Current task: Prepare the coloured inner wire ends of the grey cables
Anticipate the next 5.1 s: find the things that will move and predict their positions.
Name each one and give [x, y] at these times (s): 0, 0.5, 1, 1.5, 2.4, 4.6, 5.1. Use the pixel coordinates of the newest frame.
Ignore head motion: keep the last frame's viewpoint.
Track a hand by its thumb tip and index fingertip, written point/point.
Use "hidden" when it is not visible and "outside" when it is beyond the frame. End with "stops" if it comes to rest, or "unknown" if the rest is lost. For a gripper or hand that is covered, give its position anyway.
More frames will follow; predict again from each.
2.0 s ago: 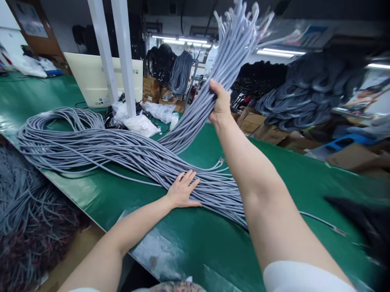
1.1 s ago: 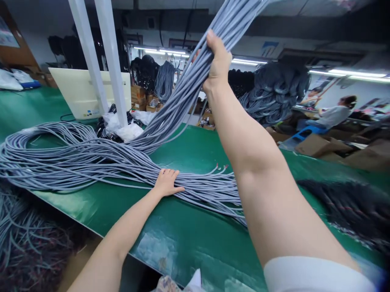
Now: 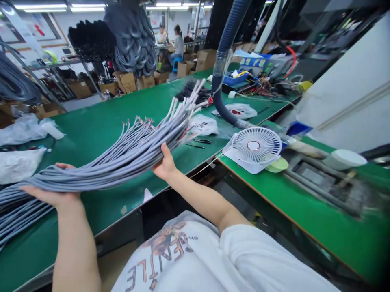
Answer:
bundle of grey cables: [101, 174] [118, 192] [126, 196] [130, 207] [110, 176] [115, 197] [132, 187]
left hand: [19, 189]/[52, 167] [75, 180]/[44, 165] [144, 142]/[141, 132] [127, 130]/[117, 127] [83, 187]/[89, 189] [86, 217]/[90, 206] [151, 163]/[145, 158]
right hand: [163, 142]/[150, 143] [173, 194]/[157, 183] [170, 198]/[156, 179] unknown

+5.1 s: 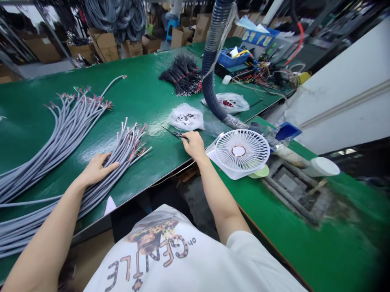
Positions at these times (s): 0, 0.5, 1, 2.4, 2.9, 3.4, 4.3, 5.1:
thin metal hand tool: [174, 133] [168, 131] [168, 131] [159, 151] [165, 144] [168, 162] [158, 158] [156, 156]
left hand: [118, 164]/[113, 156] [115, 168]/[112, 160] [115, 167]/[113, 166] [118, 160]/[118, 162] [129, 138]/[132, 144] [149, 156]/[153, 158] stops
right hand: [183, 139]/[179, 137] [172, 134]/[169, 134] [171, 137]/[165, 133] [164, 148]/[161, 149] [166, 144]/[163, 143] [174, 168]/[168, 162] [167, 164]/[161, 159] [165, 163]/[159, 159]

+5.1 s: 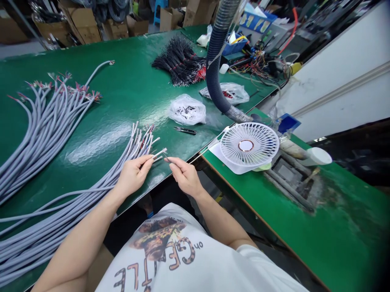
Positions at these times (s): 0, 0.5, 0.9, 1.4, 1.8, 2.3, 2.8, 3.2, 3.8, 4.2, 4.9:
thin metal hand tool: [167, 161] [158, 166] [165, 158] [165, 158] [162, 160] [162, 158] [144, 199] [179, 160] [174, 162] [168, 162] [162, 162]
left hand: [153, 160]/[156, 159] [152, 159]/[154, 160] [151, 159]/[152, 161] [154, 162]/[155, 163] [149, 156]/[151, 165] [148, 154]/[150, 164] [150, 157]/[150, 165] [149, 158]/[153, 161] [153, 163]/[155, 161] [156, 166]/[156, 164] [150, 160]/[149, 165]
right hand: [171, 165]/[163, 159] [165, 171]/[156, 167] [168, 164]/[161, 158] [169, 160]/[162, 158] [166, 166]/[158, 162] [165, 163]/[157, 157] [154, 190]/[143, 191] [180, 163]/[174, 161] [177, 164]/[172, 164] [171, 164]/[167, 165] [164, 165]/[159, 163]

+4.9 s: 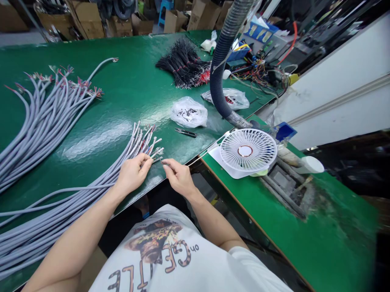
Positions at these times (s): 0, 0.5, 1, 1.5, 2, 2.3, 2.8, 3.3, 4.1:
thin metal hand tool: [163, 163] [164, 161] [160, 159] [158, 160] [157, 163] [155, 180] [158, 161] stops
right hand: [165, 166]/[159, 163] [165, 165]/[160, 162] [161, 163]/[158, 164] [159, 162]/[157, 165] [157, 163]/[155, 165] [159, 171]/[155, 171] [161, 165]/[156, 165] [159, 162]/[155, 162] [158, 163]/[154, 163]

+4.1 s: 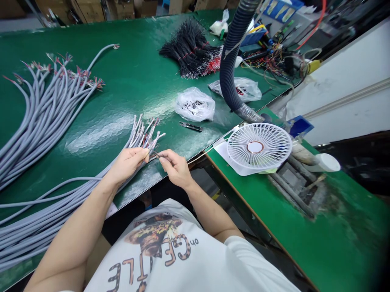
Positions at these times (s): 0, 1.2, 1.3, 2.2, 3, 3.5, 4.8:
thin metal hand tool: [158, 156] [174, 156] [174, 157] [165, 157] [161, 157] stops
left hand: [150, 150]/[147, 164] [153, 156]/[155, 158] [154, 157]/[156, 158] [154, 157]/[156, 157] [153, 157]/[153, 156] [153, 157]/[157, 157] [150, 157]/[163, 153]
right hand: [161, 159]/[157, 159] [176, 159]/[171, 161] [175, 160]/[170, 161] [165, 158]/[162, 161] [162, 159]/[159, 162] stops

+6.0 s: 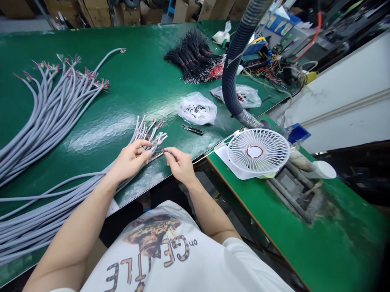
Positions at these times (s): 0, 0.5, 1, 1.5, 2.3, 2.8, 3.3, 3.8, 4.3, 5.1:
thin metal hand tool: [164, 151] [161, 154] [160, 151] [187, 154] [155, 150] [155, 149] [165, 154] [174, 153] [169, 154] [165, 160]
left hand: [152, 152]/[152, 145] [152, 150]/[154, 151] [152, 152]/[154, 153] [151, 149]/[151, 151] [149, 145]/[148, 152] [150, 146]/[148, 152] [149, 147]/[150, 151] [155, 154]/[157, 152] stops
right hand: [166, 154]/[161, 153] [163, 158]/[156, 158] [162, 155]/[156, 155] [192, 162]/[179, 158] [158, 155]/[151, 152] [157, 153]/[152, 151] [172, 162]/[162, 160] [176, 155]/[173, 157] [169, 156]/[167, 157] [166, 162]/[163, 162]

